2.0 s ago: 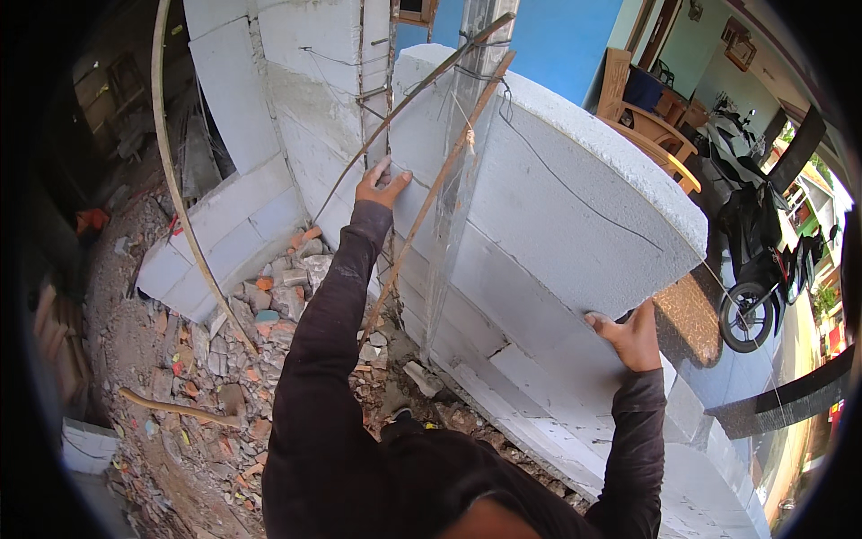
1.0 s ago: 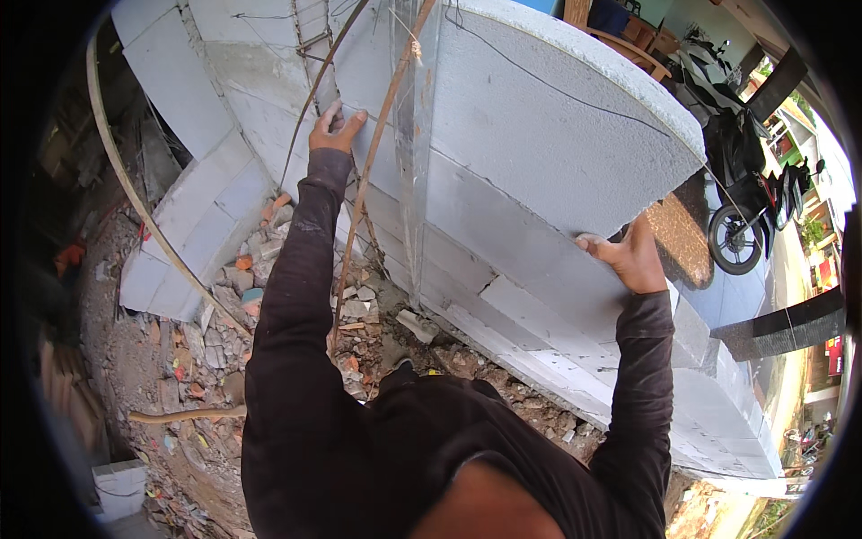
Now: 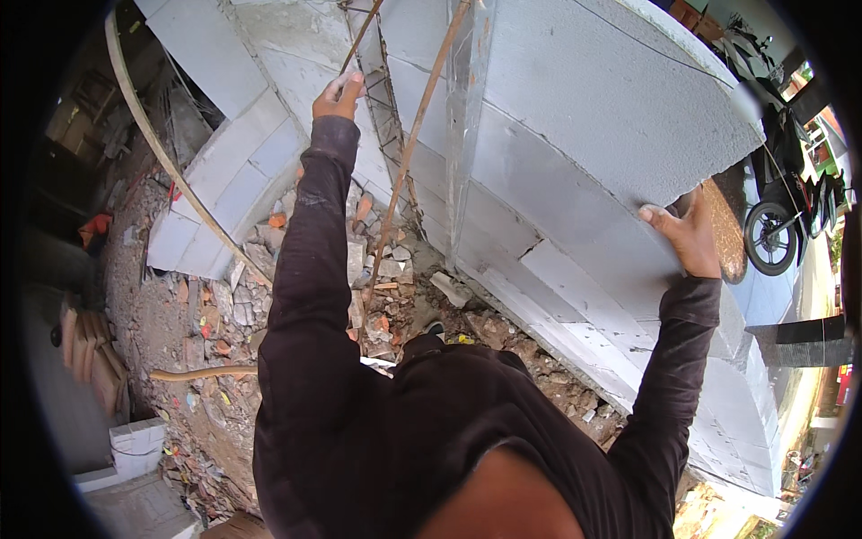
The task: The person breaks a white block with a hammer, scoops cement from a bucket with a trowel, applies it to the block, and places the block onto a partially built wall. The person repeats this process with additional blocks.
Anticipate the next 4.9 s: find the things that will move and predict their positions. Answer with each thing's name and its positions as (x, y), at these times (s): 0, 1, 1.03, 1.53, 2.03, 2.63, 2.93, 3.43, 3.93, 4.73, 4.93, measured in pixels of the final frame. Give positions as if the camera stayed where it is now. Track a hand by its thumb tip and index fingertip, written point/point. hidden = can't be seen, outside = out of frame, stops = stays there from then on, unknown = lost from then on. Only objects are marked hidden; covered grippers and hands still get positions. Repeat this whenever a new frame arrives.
large white concrete block: (586, 88) (578, 69) stops
left hand: (358, 79)/(354, 80) (341, 339)/(340, 337) (341, 337)/(340, 333) (351, 369)/(342, 366) (368, 399)/(364, 406) (388, 374)/(384, 375) (405, 386)/(393, 386) (404, 395)/(399, 394) (398, 394)/(391, 395) (540, 396)/(531, 364) (638, 479)/(649, 441)
right hand: (642, 215)/(668, 172) (659, 216)/(688, 217) (656, 217)/(685, 214) (612, 311)/(616, 265) (568, 312)/(562, 294) (577, 320)/(570, 311) (565, 328)/(561, 320) (564, 354)/(568, 357) (565, 373)/(564, 373) (572, 375)/(578, 375) (561, 358)/(567, 356)

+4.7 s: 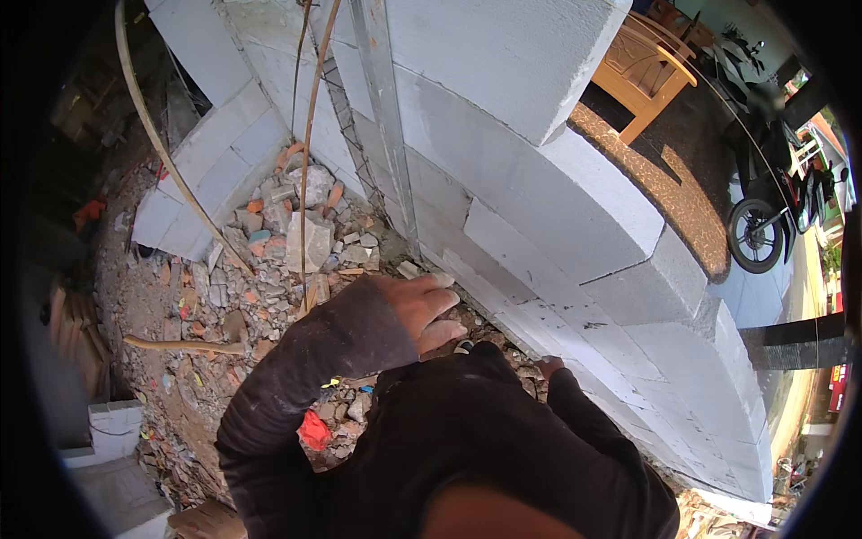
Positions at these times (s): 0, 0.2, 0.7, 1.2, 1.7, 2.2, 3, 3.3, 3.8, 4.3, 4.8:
left hand: (443, 339)/(436, 305) (538, 433)/(546, 377) (426, 346)/(442, 326) (310, 363)/(287, 341) (318, 320)/(300, 302) (336, 391)/(328, 389) (383, 494)/(378, 498) (387, 499)/(382, 496) (336, 503)/(340, 504) (272, 503)/(284, 508) (278, 497)/(289, 498)
right hand: (535, 363)/(542, 364) (519, 343)/(527, 342) (522, 383)/(528, 386) (505, 404)/(509, 408) (498, 450)/(496, 452) (532, 447)/(531, 447) (527, 397)/(527, 395) (531, 392)/(531, 388) (416, 380)/(424, 372) (226, 364)/(230, 358) (191, 296)/(194, 287)

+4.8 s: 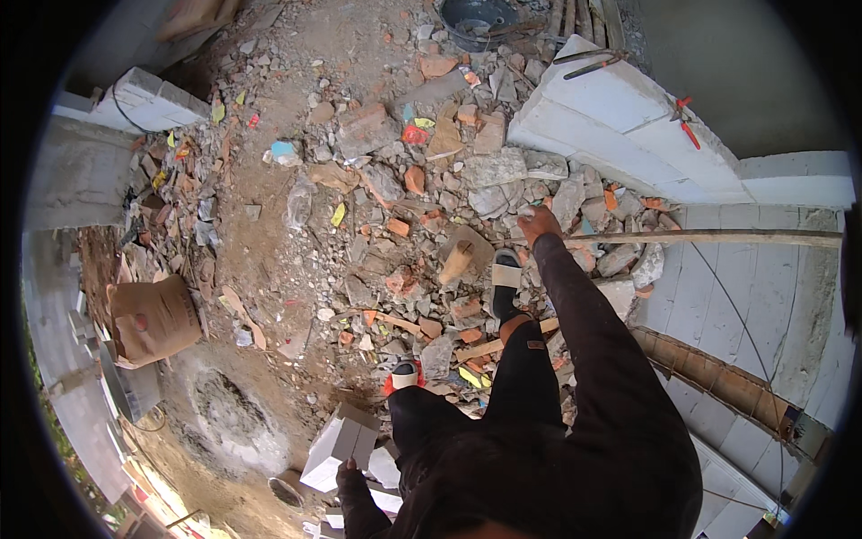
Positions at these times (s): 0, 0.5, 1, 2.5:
black plastic bucket: (477, 19) hidden hidden (490, 59)
left hand: (349, 456)/(353, 457) (427, 470)/(423, 472) (402, 440)/(398, 442) (353, 403)/(354, 400)
right hand: (517, 220)/(527, 211) (485, 167)/(487, 159) (494, 145)/(495, 146) unknown

